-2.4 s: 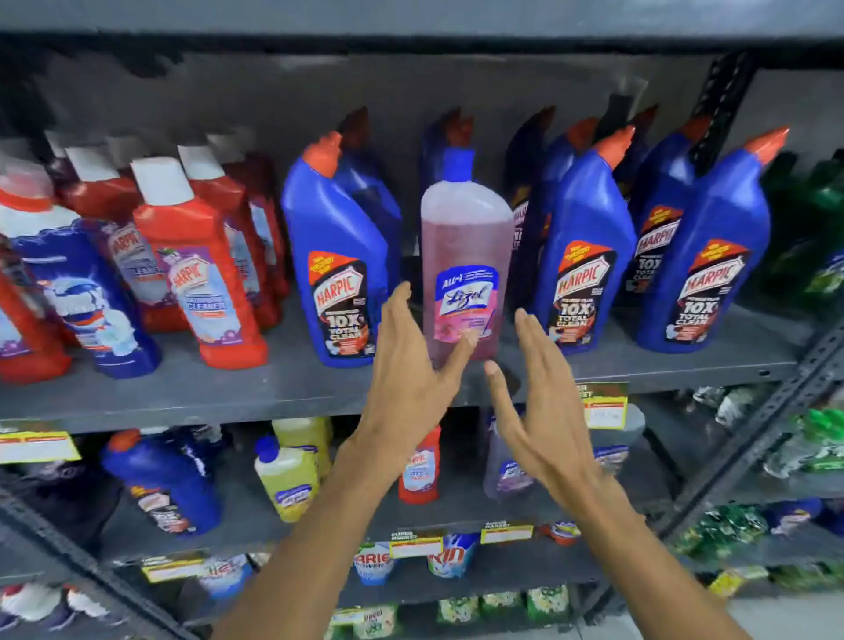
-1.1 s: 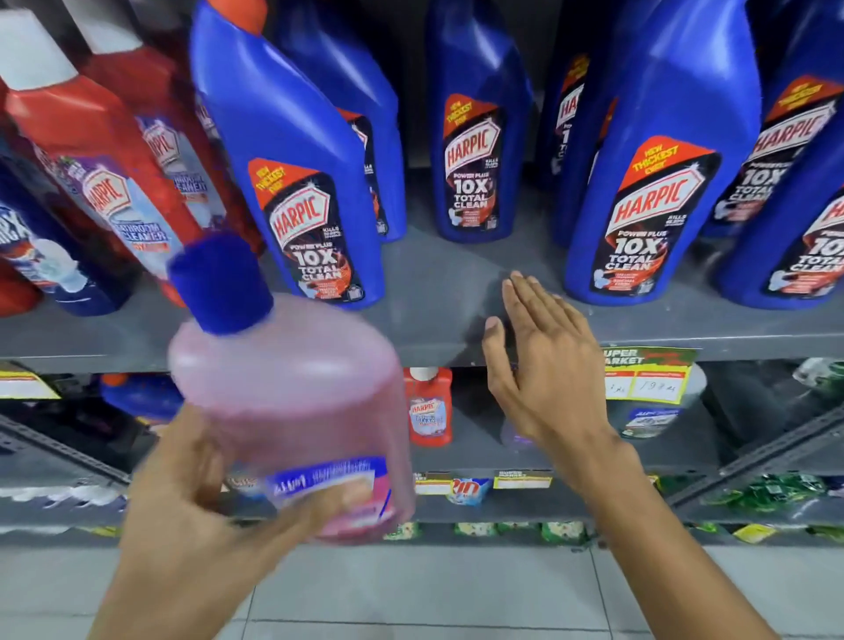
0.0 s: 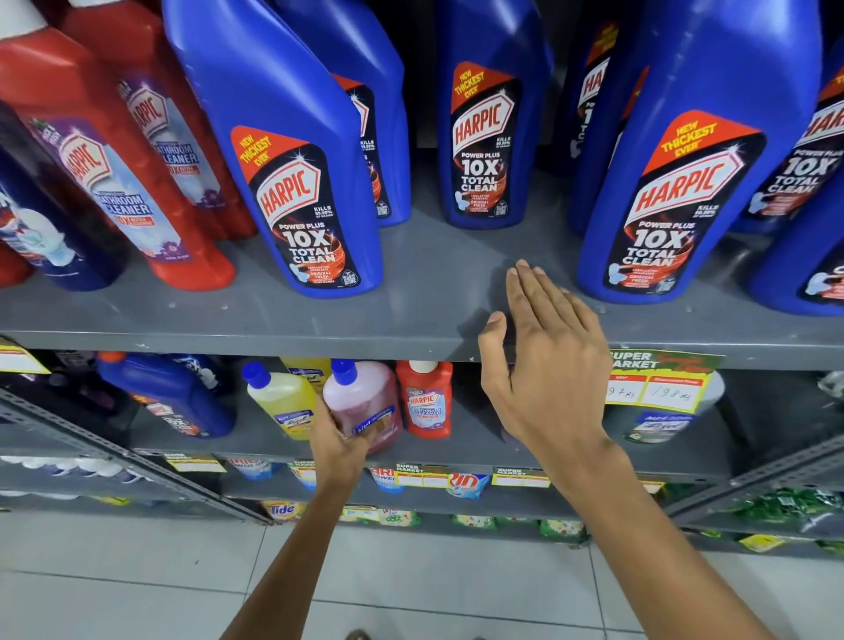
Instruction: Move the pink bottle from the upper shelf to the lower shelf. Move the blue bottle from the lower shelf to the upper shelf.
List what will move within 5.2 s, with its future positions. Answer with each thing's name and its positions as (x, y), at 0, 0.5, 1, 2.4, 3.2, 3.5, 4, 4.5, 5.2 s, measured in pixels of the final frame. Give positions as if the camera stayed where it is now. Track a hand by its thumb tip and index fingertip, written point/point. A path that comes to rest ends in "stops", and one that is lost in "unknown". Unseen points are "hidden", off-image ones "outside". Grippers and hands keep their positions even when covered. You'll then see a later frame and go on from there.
blue Harpic bottle: (165, 393) (165, 393) (165, 393) (165, 393) (166, 388) (140, 408) (142, 435) (437, 179) (480, 134)
left hand: (390, 424)/(343, 388) (383, 420)/(334, 383) (384, 428)/(340, 395) (160, 447)/(133, 427) (176, 420)/(174, 390) (160, 442)/(157, 411) (174, 503)/(168, 441) (466, 295)/(438, 185) (495, 199)/(475, 127)
right hand: (509, 312)/(529, 273) (510, 312)/(528, 272) (509, 311)/(528, 273) (197, 462)/(217, 424) (243, 437)/(260, 410) (237, 449)/(249, 414) (349, 433)/(358, 386) (546, 328)/(556, 283) (537, 322)/(546, 287)

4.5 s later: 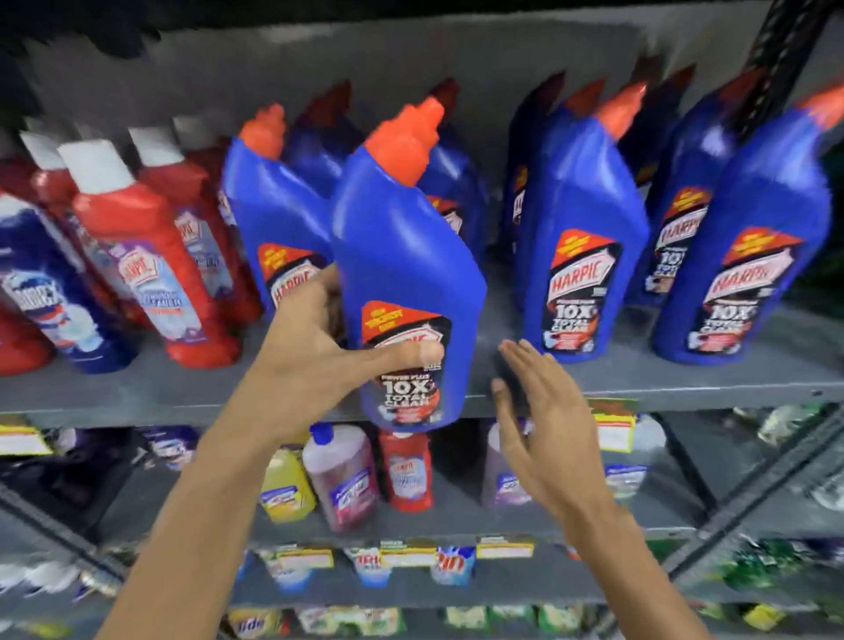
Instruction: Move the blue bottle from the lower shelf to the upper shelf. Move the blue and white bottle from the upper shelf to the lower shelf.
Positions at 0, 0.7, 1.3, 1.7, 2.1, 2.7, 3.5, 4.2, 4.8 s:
blue Harpic bottle: (406, 277) (437, 243) (439, 244) (447, 276) stops
blue and white Domex bottle: (50, 290) (50, 290) (50, 290) (50, 290) (50, 290) (49, 268) outside (141, 484) (144, 480)
left hand: (430, 352)/(407, 280) (451, 287)/(434, 238) (450, 288)/(434, 241) (430, 352)/(380, 271) (136, 428)/(136, 414) (59, 304)/(21, 260) outside (141, 513)/(135, 485) (146, 503)/(144, 475)
right hand: (501, 383)/(506, 348) (494, 379)/(499, 352) (493, 378)/(499, 351) (490, 385)/(507, 334) (261, 410)/(262, 360) (109, 385)/(143, 354) (119, 383)/(148, 353) stops

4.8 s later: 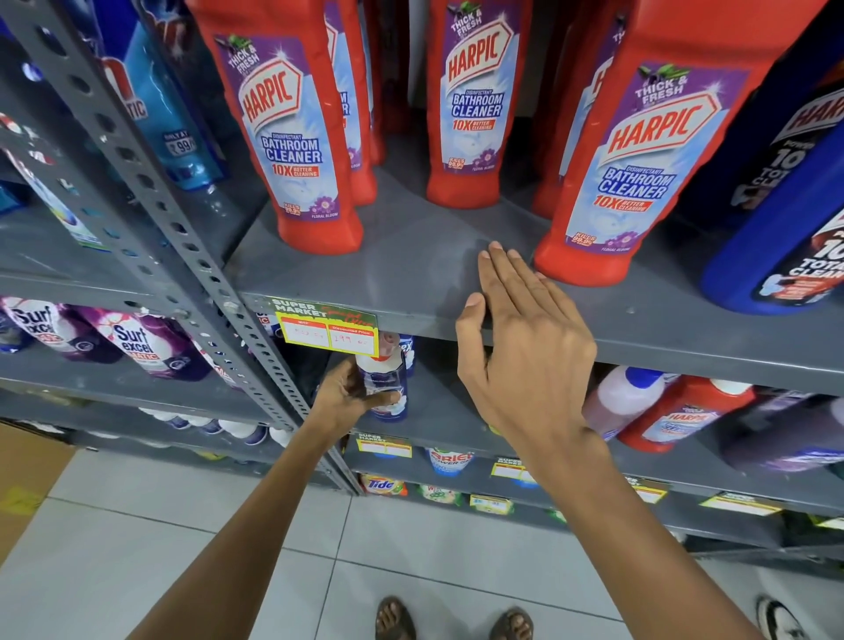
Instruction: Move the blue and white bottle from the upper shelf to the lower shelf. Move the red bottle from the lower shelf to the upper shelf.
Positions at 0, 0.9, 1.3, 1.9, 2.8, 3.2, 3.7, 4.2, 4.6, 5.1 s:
red Harpic bottle: (683, 413) (683, 413) (683, 413) (682, 413) (707, 451) (674, 457) (408, 132) (437, 115) stops
left hand: (392, 403)/(375, 370) (422, 480)/(403, 470) (623, 534)/(611, 511) (699, 443)/(666, 404) (707, 482)/(687, 443) (694, 502)/(653, 448) (455, 236)/(411, 125) (456, 182)/(420, 102) (456, 181)/(424, 106) (468, 195)/(422, 113)
right hand: (490, 292)/(503, 254) (518, 385)/(529, 331) (745, 503)/(740, 463) (688, 471)/(692, 440) (693, 484)/(689, 448) (701, 469)/(689, 415) (519, 340)/(523, 290) (508, 311)/(516, 274) stops

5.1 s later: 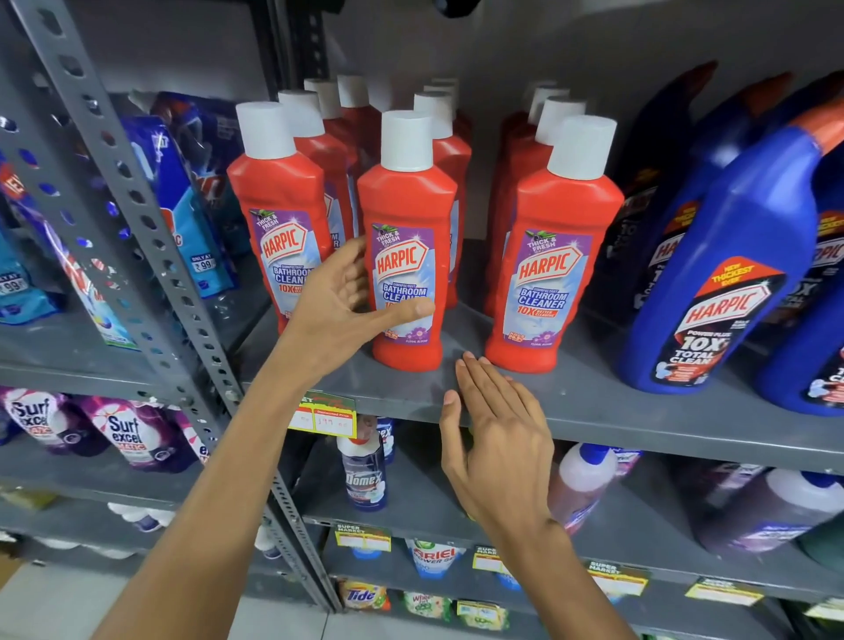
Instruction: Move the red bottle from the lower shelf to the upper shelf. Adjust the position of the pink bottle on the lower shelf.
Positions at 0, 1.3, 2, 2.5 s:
pink Lizol bottle: (580, 486) (585, 486) (633, 502) (636, 499)
red Harpic bottle: (406, 251) (524, 364) stops
left hand: (423, 307)/(391, 250) (633, 517)/(575, 475) (655, 528)/(630, 474) (655, 519)/(637, 465)
right hand: (461, 394)/(471, 364) outside outside outside

